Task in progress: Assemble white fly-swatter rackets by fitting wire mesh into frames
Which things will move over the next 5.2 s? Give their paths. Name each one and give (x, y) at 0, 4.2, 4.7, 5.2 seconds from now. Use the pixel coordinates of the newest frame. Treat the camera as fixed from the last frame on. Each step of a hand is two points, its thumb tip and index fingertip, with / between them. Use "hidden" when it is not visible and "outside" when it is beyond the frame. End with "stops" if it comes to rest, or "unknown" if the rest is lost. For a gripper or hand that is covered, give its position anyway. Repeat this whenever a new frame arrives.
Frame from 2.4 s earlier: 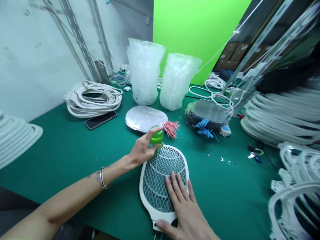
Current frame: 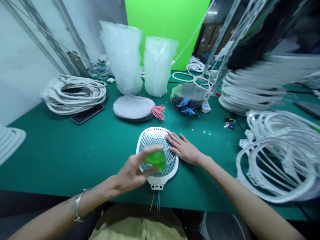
small green glue bottle: (156, 160) (99, 117) stops
white oval racket frame: hidden outside (133, 156) (130, 148)
white oval racket frame: hidden (71, 12) (182, 159) (171, 155)
left hand: (155, 165)/(158, 145) outside (112, 142)/(118, 148) (117, 158)/(118, 144)

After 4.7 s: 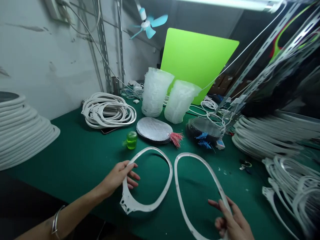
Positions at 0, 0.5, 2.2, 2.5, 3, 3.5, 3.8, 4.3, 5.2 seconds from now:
white oval racket frame: (147, 179) (145, 169) stops
white oval racket frame: (201, 197) (188, 189) stops
oval wire mesh with blue lead: hidden hidden hidden hidden hidden (214, 124) (213, 124) (210, 122) (207, 181)
left hand: (138, 160)/(138, 167) (139, 178)/(141, 163) (148, 204)/(164, 195) (158, 198)/(170, 186) (217, 130)/(213, 127) (212, 125)/(207, 127) (214, 121)/(209, 124) (202, 114)/(200, 120) (187, 232)/(194, 204)

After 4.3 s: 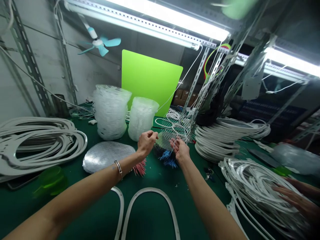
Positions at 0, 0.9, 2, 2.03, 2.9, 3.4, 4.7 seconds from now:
white oval racket frame: (150, 220) outside (149, 237) stops
oval wire mesh with blue lead: (169, 139) (172, 219) (152, 232) (152, 232) (164, 237) (152, 239) (152, 234)
left hand: (158, 133)/(158, 140) outside (128, 230)/(126, 212) (129, 230)/(126, 211) (120, 210)/(122, 209) (130, 197)/(134, 192) (130, 197)/(134, 192)
right hand: (178, 134)/(176, 135) outside/(177, 236) outside outside outside outside/(129, 239) outside/(130, 236)

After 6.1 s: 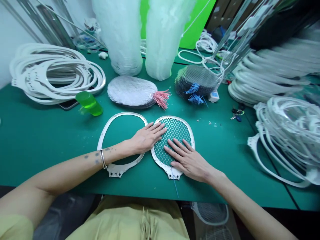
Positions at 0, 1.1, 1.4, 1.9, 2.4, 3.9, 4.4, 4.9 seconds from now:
clear ribbed plastic spacer: hidden hidden hidden hidden hidden outside outside (179, 143)
left hand: (161, 137)/(167, 129) (178, 193)/(178, 187) (173, 194)/(177, 189) (173, 195)/(175, 190) (177, 196)/(176, 195) unknown
right hand: (171, 164)/(164, 147) (172, 170)/(165, 148) (172, 172)/(165, 147) (172, 173)/(165, 147) unknown

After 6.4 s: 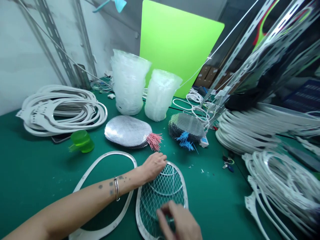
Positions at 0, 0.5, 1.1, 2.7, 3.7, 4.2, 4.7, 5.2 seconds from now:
white oval racket frame: (162, 203) (162, 203) (162, 203) (163, 204) hidden (202, 235) stops
oval wire mesh with blue lead: (162, 201) (162, 201) (162, 201) (163, 201) hidden (202, 233) stops
clear ribbed plastic spacer: (163, 198) (163, 199) (163, 196) (164, 199) hidden (202, 231) stops
oval wire mesh with blue lead: hidden hidden hidden hidden hidden (198, 121) (195, 124) (196, 114)
left hand: (162, 163)/(163, 168) (163, 163)/(163, 166) outside (144, 212)/(155, 198) (145, 188)/(151, 163) (191, 132)/(182, 135) (194, 119)/(187, 121) (181, 147)/(173, 155)
right hand: (161, 204)/(163, 206) (170, 170)/(167, 162) outside (162, 236)/(168, 211) unknown

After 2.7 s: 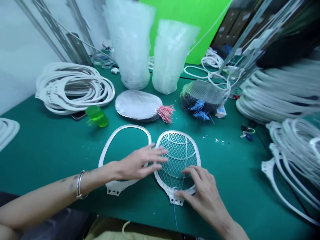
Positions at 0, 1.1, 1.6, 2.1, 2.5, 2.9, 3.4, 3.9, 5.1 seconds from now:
white oval racket frame: (125, 156) (125, 156) (125, 156) (125, 156) (125, 156) (144, 167) (141, 174) stops
white oval racket frame: (178, 164) hidden (214, 187) stops
oval wire mesh with blue lead: (178, 162) hidden (214, 186) stops
clear ribbed plastic spacer: (178, 161) hidden (214, 184) stops
oval wire mesh with blue lead: hidden hidden (220, 81) (214, 87) (217, 75) (220, 110) (168, 162) (155, 163) (154, 157)
left hand: (161, 170)/(170, 160) (160, 153)/(163, 131) (209, 95)/(198, 101) (213, 83)/(204, 86) (198, 110)/(187, 121) (139, 198)/(143, 160) (123, 167)/(127, 151) (118, 161)/(122, 158) (144, 168)/(149, 148)

